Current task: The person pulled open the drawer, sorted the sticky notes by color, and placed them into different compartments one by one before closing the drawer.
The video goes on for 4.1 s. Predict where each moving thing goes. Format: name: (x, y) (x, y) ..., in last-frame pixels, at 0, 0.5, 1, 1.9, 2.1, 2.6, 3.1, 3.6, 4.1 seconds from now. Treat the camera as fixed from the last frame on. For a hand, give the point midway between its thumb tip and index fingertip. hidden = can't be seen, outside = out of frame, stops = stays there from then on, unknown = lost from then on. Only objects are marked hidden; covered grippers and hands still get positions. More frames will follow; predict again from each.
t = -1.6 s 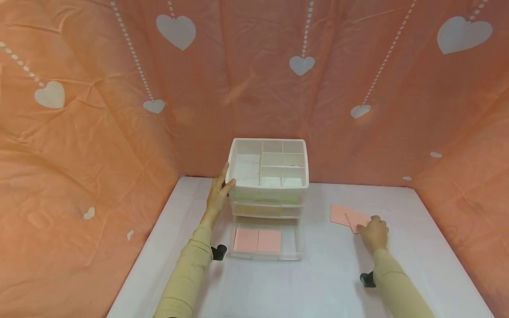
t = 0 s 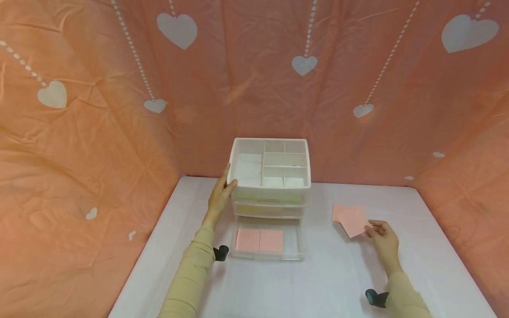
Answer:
pink sticky note pad: (353, 221) (332, 224) (297, 226) (285, 240) stops
right hand: (364, 224) (342, 224) (307, 221) (290, 229) (290, 231) (292, 227) (324, 216) (350, 223) (349, 225)

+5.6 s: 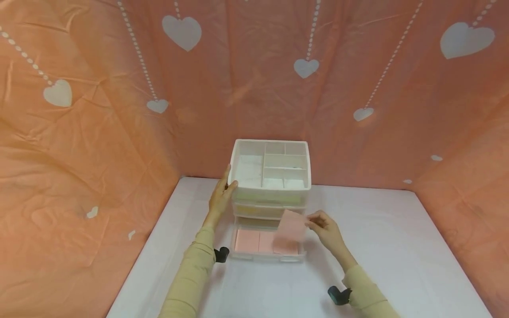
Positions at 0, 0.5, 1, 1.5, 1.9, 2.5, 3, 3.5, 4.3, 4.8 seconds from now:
pink sticky note pad: (292, 225) (271, 239) (270, 240) (269, 240) (269, 240) (269, 240) hidden hidden hidden hidden
clear plastic drawer: (267, 244) (267, 244) (267, 244) (267, 244) (267, 244) (268, 240) (268, 227) (268, 221) stops
left hand: (230, 172) (230, 173) (230, 172) (230, 173) (229, 173) (230, 172) (230, 172) (230, 173) (226, 200) (220, 218)
right hand: (304, 221) (276, 230) (275, 231) (275, 237) (271, 257) (267, 256) (266, 236) (267, 229) (319, 216) (346, 229)

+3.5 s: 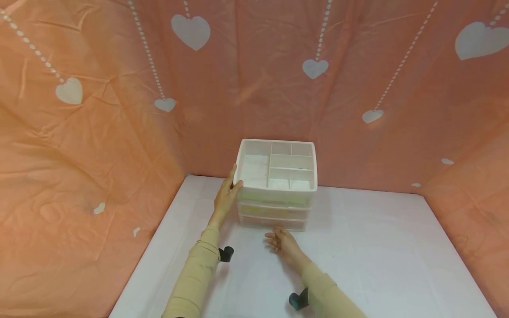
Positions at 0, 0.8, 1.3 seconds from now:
left hand: (235, 172) (231, 199) (225, 217)
right hand: (272, 230) (325, 218) (352, 232)

